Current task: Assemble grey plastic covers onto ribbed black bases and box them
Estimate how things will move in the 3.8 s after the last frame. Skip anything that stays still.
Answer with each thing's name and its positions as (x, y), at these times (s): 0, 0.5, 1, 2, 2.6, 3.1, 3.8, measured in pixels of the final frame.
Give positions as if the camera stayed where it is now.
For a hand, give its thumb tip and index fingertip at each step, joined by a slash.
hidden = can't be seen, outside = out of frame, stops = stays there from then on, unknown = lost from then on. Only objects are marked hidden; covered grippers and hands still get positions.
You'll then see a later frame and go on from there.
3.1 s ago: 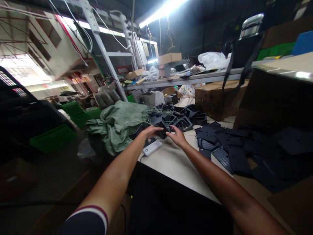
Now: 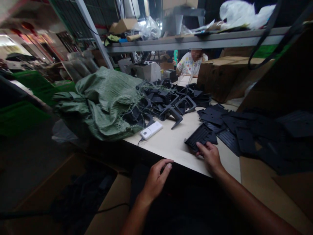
ribbed black plastic base: (200, 138) (158, 161) (161, 195) (156, 192) (170, 202) (168, 193) (163, 177)
grey plastic cover with keyhole: hidden hidden hidden hidden (246, 137) (199, 146) (185, 148)
ribbed black plastic base: (172, 116) (172, 116) (171, 115) (178, 123) stops
left hand: (170, 165)/(175, 162) (163, 160)/(165, 156) (155, 177)/(173, 177) (150, 177)/(168, 180) (161, 176)/(185, 186) (155, 168)/(178, 173) (148, 161)/(165, 157)
right hand: (196, 142)/(197, 143) (169, 167)/(168, 164) (176, 118)/(178, 115) (194, 128)/(195, 118) (243, 141)/(249, 130) (199, 147)/(200, 141) (188, 160)/(187, 148)

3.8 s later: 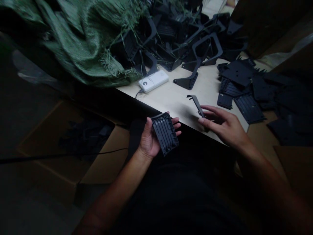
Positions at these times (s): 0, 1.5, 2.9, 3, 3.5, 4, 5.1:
ribbed black plastic base: (165, 134) (154, 122) (162, 128) (165, 128) (165, 145) (157, 134) (175, 114)
grey plastic cover with keyhole: (197, 106) (166, 126) (171, 134) (172, 137) (171, 150) (173, 141) (167, 132)
left hand: (148, 115)/(169, 114) (153, 113)/(169, 110) (161, 103)/(167, 110) (163, 104)/(168, 111) (173, 121)/(169, 137) (157, 107)/(161, 128) (151, 113)/(162, 123)
right hand: (198, 121)/(198, 108) (168, 138)/(171, 119) (168, 142)/(170, 137) (169, 143)/(171, 140) (170, 145)/(170, 145) (181, 128)/(183, 141) (172, 141)/(169, 142)

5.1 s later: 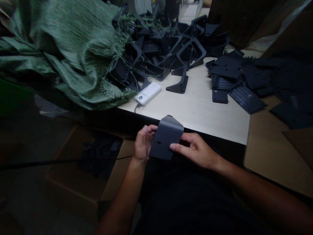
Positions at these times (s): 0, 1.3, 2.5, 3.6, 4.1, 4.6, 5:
ribbed black plastic base: (169, 121) (170, 142) (174, 142) (161, 119) (159, 111) (154, 107) (144, 108)
grey plastic cover with keyhole: (166, 140) (177, 149) (192, 152) (164, 130) (165, 118) (160, 113) (153, 119)
left hand: (148, 125)/(160, 131) (168, 131)/(176, 133) (172, 132)/(175, 136) (161, 110)/(172, 116) (158, 104)/(167, 107) unknown
right hand: (170, 148)/(169, 148) (169, 163)/(172, 150) (192, 137)/(188, 144) (169, 136)/(164, 134) (164, 121)/(163, 122) (154, 120)/(153, 111) (160, 115)/(154, 116)

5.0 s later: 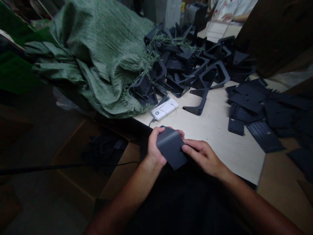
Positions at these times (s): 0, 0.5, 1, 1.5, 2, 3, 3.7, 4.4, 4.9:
ribbed black plastic base: (166, 136) (160, 152) (87, 143) hidden hidden hidden hidden hidden hidden
grey plastic cover with keyhole: (174, 150) (172, 156) (94, 152) hidden hidden hidden hidden hidden hidden
ribbed black plastic base: (198, 104) (198, 104) (198, 104) (198, 104) (196, 105) (171, 141) (164, 152) (170, 150) (168, 143)
grey plastic cover with keyhole: (247, 97) (247, 97) (247, 97) (247, 97) (247, 97) (247, 97) (246, 101) (199, 123) (179, 140)
left hand: (165, 127)/(171, 130) (157, 138)/(161, 145) (67, 151)/(76, 146) (154, 143)/(159, 138) (158, 142)/(161, 139) (173, 125)/(184, 128) (168, 146)/(178, 139) (158, 131)/(186, 141) (161, 126)/(177, 123)
right hand: (182, 148)/(173, 145) (180, 144)/(175, 149) (196, 132)/(191, 134) (195, 129)/(196, 125) (196, 117)/(193, 107) (199, 142)/(194, 130) (250, 112)/(252, 101) (200, 133)/(202, 122) (182, 157)/(183, 137)

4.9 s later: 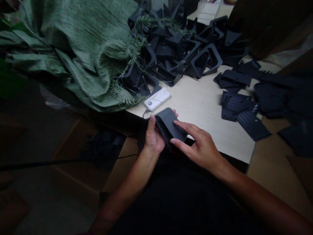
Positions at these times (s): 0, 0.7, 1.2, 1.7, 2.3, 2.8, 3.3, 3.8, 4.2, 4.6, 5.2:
ribbed black plastic base: (162, 132) (162, 132) (162, 131) (164, 119) (163, 128) (165, 133) (165, 127) (167, 126) (152, 119) (186, 105) (168, 127)
grey plastic cover with keyhole: (172, 127) (170, 127) (169, 127) (175, 131) (172, 141) (173, 137) (179, 136) (184, 131) (168, 106) (173, 120) (175, 137)
left hand: (151, 113)/(168, 110) (150, 113)/(168, 110) (153, 113)/(169, 112) (163, 119)/(180, 110) (156, 106)/(162, 106) (158, 105)/(160, 105) (162, 106)/(164, 105) unknown
right hand: (174, 142)/(174, 123) (172, 142)/(172, 125) (169, 145)/(169, 127) (181, 122)/(179, 119) (172, 138)/(172, 135) (170, 142)/(172, 133) (188, 126)/(185, 131) (186, 116)/(190, 131) (197, 103)/(194, 106) (178, 124)/(173, 125) (175, 137)/(172, 138)

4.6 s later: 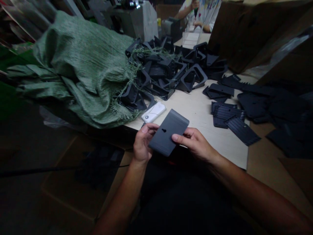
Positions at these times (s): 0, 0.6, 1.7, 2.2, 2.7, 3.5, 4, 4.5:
ribbed black plastic base: (178, 119) (164, 140) (161, 143) (161, 144) (161, 140) (159, 141) (166, 137) (162, 141)
grey plastic cover with keyhole: (168, 133) (171, 148) (168, 152) (168, 153) (176, 148) (171, 129) (168, 153) (169, 150)
left hand: (149, 126)/(158, 127) (164, 131)/(167, 130) (161, 134)/(165, 134) (160, 133)/(164, 133) (154, 128)/(160, 131) (156, 134)/(158, 134) (165, 128)/(175, 131) (160, 132)/(167, 134)
right hand: (172, 137)/(168, 138) (170, 149)/(168, 150) (172, 152)/(162, 144) (173, 150)/(163, 149) (181, 141)/(177, 149) (185, 130)/(181, 137) (173, 151)/(168, 152) (170, 148)/(167, 148)

